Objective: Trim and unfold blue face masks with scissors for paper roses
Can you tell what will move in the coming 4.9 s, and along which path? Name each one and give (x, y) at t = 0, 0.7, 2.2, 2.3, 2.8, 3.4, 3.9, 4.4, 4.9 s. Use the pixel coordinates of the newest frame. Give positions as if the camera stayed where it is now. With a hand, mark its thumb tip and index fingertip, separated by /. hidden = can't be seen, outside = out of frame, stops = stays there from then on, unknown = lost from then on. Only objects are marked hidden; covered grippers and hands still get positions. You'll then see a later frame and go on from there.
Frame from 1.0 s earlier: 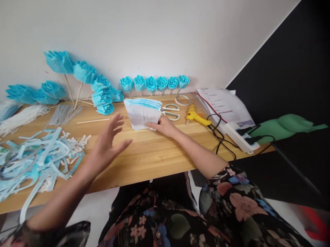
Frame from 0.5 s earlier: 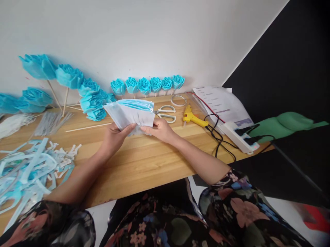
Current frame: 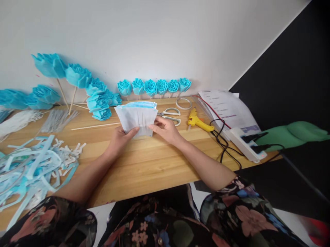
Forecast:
stack of blue face masks: (137, 118) (138, 123) (141, 124) (142, 124) (147, 118) (147, 122) (147, 122) (146, 118) (142, 119)
left hand: (141, 128)/(139, 126) (135, 124)/(136, 126) (135, 125)/(136, 113) (136, 125)/(137, 113) (139, 129)/(142, 124) (141, 129)/(142, 119) (139, 126)/(141, 121) (136, 125)/(140, 122) (148, 138)/(152, 128)
right hand: (148, 126)/(146, 121) (148, 126)/(155, 131) (152, 120)/(148, 110) (148, 126)/(145, 122) (151, 125)/(150, 124) (148, 129)/(148, 128) (148, 127)/(150, 129) (152, 122)/(151, 122) (145, 132)/(140, 123)

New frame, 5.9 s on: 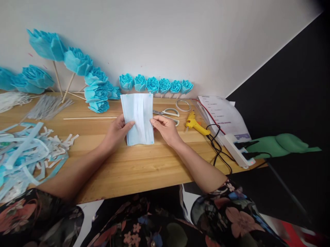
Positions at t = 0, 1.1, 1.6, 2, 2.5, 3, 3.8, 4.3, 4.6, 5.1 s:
stack of blue face masks: (138, 119) (140, 124) (142, 123) (143, 118) (141, 124) (142, 124) (142, 120) (145, 126) (145, 124) (142, 120)
left hand: (137, 121)/(135, 115) (137, 122)/(139, 120) (136, 119)/(140, 115) (129, 116)/(133, 113) (134, 118)/(140, 115) (133, 118)/(140, 114) (128, 114)/(136, 110) (134, 117)/(140, 116) (134, 118)/(139, 117) (122, 110)/(131, 106)
right hand: (151, 120)/(149, 123) (158, 115)/(144, 117) (150, 121)/(155, 127) (161, 111)/(159, 113) (153, 119)/(146, 119) (149, 121)/(152, 126) (158, 114)/(154, 112) (149, 122)/(155, 128) (153, 118)/(160, 125) (159, 113)/(157, 110)

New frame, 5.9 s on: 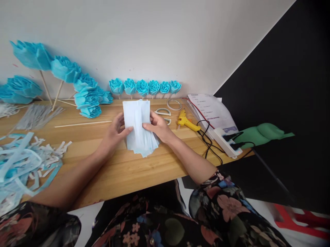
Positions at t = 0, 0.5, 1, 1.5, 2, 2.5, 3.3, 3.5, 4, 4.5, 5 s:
stack of blue face masks: (139, 127) (135, 110) (131, 115) (131, 118) (125, 118) (128, 123) (130, 117) (133, 118) (126, 126) (134, 137) (132, 132)
left hand: (135, 128)/(130, 113) (134, 117)/(128, 107) (137, 131)/(128, 119) (134, 133)/(129, 133) (131, 130)/(126, 133) (133, 131)/(127, 131) (134, 130)/(128, 126) (136, 129)/(131, 129) (131, 129)/(131, 135) (140, 141)/(141, 141) (132, 128)/(121, 111)
right hand: (142, 125)/(139, 111) (143, 114)/(140, 105) (141, 126)/(140, 110) (139, 130)/(139, 116) (138, 130)/(137, 127) (138, 132)/(136, 131) (139, 129)/(139, 127) (138, 130)/(140, 131) (147, 120)/(136, 115) (138, 128)/(137, 126) (137, 125)/(137, 116)

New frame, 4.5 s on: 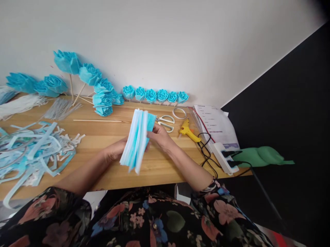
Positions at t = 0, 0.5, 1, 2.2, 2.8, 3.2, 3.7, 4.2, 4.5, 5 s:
stack of blue face masks: (137, 139) (137, 134) (136, 131) stops
small blue rose on a stick: (128, 93) (128, 93) (128, 93) (126, 81) (122, 82) (115, 81) (110, 81) stops
small blue rose on a stick: (140, 94) (140, 94) (140, 94) (139, 84) (137, 84) (131, 88) (130, 91) (134, 91) (138, 90) (140, 82)
small blue rose on a stick: (151, 95) (151, 95) (151, 95) (151, 95) (151, 95) (151, 95) (151, 95) (151, 95) (150, 95) (154, 84)
left hand: (142, 144)/(143, 144) (137, 131)/(129, 113) (127, 106)/(125, 101) (127, 93)/(124, 91) (123, 93)/(121, 91) (126, 98)/(124, 94) (130, 103)/(128, 99) (137, 98)/(132, 93) (138, 96)/(135, 88) (139, 88)/(137, 82)
right hand: (143, 132)/(142, 130) (142, 128)/(143, 120) (147, 107)/(147, 104) (140, 95)/(140, 91) (139, 93)/(139, 90) (141, 99)/(140, 95) (152, 106)/(151, 103) (153, 106)/(155, 102) (150, 103)/(151, 97) (154, 97)/(155, 92)

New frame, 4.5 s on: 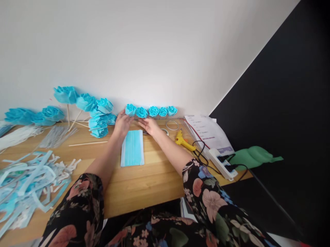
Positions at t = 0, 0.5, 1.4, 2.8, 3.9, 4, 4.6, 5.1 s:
small blue rose on a stick: (105, 106) (105, 106) (105, 106) (105, 106) (123, 107) (119, 109) stops
small blue rose on a stick: (130, 110) (132, 103) (133, 106) (131, 112) (131, 112) (131, 112) (131, 112) (129, 109)
small blue rose on a stick: (142, 113) (144, 104) (145, 104) (142, 109) stops
left hand: (131, 115)/(127, 109) (131, 109)/(129, 104) (130, 109)/(128, 107) (119, 117)/(118, 110) (132, 126)/(135, 123) (134, 129)/(136, 125) (132, 123)/(132, 120) (135, 121)/(135, 116)
right hand: (143, 119)/(143, 115) (146, 114)/(146, 110) (142, 110)/(144, 109) (149, 132)/(145, 128) (144, 141)/(137, 140) (144, 140)/(136, 137) (142, 124)/(140, 118) (142, 123)/(140, 118)

